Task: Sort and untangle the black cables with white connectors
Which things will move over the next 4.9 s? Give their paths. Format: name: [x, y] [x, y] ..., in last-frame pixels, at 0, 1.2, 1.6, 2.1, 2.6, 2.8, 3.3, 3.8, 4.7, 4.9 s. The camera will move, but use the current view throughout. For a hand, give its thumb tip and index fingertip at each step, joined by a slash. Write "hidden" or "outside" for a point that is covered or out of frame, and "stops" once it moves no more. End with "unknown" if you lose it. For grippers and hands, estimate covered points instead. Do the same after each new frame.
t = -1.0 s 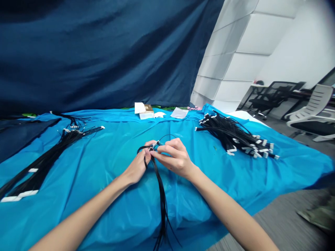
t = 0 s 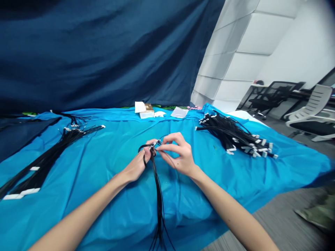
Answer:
left hand: [150, 146]/[160, 144] [153, 150]/[152, 139] stops
right hand: [161, 152]/[157, 151] [161, 146]/[161, 153] [160, 147]/[162, 154] stops

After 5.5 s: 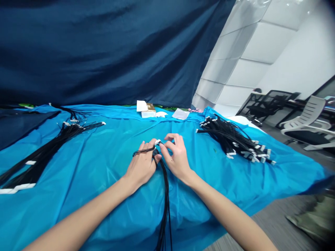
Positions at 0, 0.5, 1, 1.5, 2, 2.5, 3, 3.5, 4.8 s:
black cable bundle with white connectors: [160, 158] [161, 158] [161, 158] [155, 154] [150, 154] [148, 155] [152, 157] [154, 155] [160, 157]
left hand: [158, 153]/[157, 140] [160, 154]/[159, 140] [160, 154]/[160, 141] [151, 142]/[154, 140] [146, 137]/[154, 149] [148, 138]/[156, 150] [153, 141]/[157, 160] [148, 144]/[156, 142] [160, 151]/[160, 159]
right hand: [162, 146]/[162, 151] [161, 147]/[157, 150] [161, 146]/[157, 150] [157, 152]/[155, 143] [162, 148]/[155, 143] [158, 153]/[154, 148] [165, 149]/[154, 146] [155, 157]/[154, 154] [157, 154]/[151, 148]

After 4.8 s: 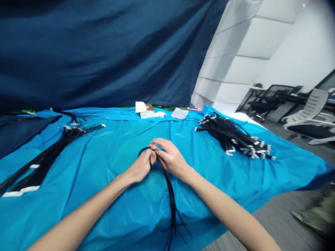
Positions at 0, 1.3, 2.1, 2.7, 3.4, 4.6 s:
black cable bundle with white connectors: [158, 157] [150, 157] [147, 156] [145, 154] [145, 155] [147, 156]
left hand: [158, 151]/[159, 159] [148, 141]/[160, 144] [144, 139]/[158, 152] [142, 138]/[157, 148] [144, 138]/[158, 151] [144, 140]/[154, 150]
right hand: [155, 154]/[149, 148] [154, 156]/[148, 154] [162, 146]/[155, 146] [173, 132]/[168, 129] [171, 134]/[166, 134] [159, 153]/[156, 144]

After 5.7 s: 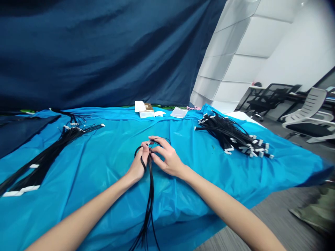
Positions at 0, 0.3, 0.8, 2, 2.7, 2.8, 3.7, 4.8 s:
black cable bundle with white connectors: [149, 155] [153, 156] [157, 156] stops
left hand: [146, 144]/[155, 142] [152, 146]/[159, 150] [156, 158]/[160, 150] [154, 146]/[159, 149] [153, 144]/[157, 151] [153, 144]/[156, 152] [152, 145]/[157, 144] [153, 148]/[155, 147]
right hand: [152, 155]/[149, 154] [154, 152]/[151, 154] [157, 148]/[154, 153] [156, 149]/[154, 156] [157, 151]/[158, 151] [158, 150]/[159, 151] [161, 146]/[162, 148] [156, 149]/[155, 154]

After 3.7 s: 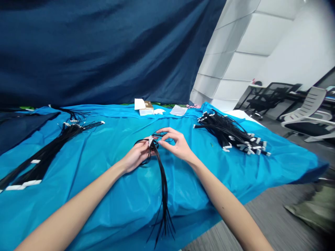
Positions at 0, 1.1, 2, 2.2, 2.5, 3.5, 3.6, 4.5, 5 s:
black cable bundle with white connectors: [157, 152] [156, 153] [151, 153] [149, 153] [150, 153] [150, 153] [150, 153] [155, 156] [156, 155]
left hand: [151, 142]/[156, 141] [152, 145]/[154, 144] [147, 142]/[149, 143] [147, 141]/[149, 145] [149, 143]/[152, 147] [147, 141]/[148, 145] [147, 142]/[148, 144] [155, 147]/[159, 146] [152, 145]/[155, 145]
right hand: [160, 143]/[161, 145] [155, 145]/[155, 150] [158, 144]/[157, 142] [162, 137]/[169, 130] [155, 142]/[155, 142] [171, 140]/[165, 130] [167, 144]/[160, 136] [157, 145]/[153, 146] [155, 146]/[153, 147]

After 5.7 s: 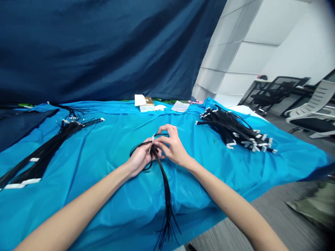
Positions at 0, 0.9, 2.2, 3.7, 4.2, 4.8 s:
black cable bundle with white connectors: [155, 153] [152, 152] [150, 152] [139, 149] stops
left hand: [155, 143]/[159, 143] [151, 141]/[152, 143] [149, 140]/[151, 146] [139, 133]/[140, 137] stops
right hand: [157, 142]/[154, 143] [156, 151]/[152, 149] [159, 143]/[152, 138] [159, 140]/[157, 142] [155, 149]/[153, 144] [159, 145]/[155, 144]

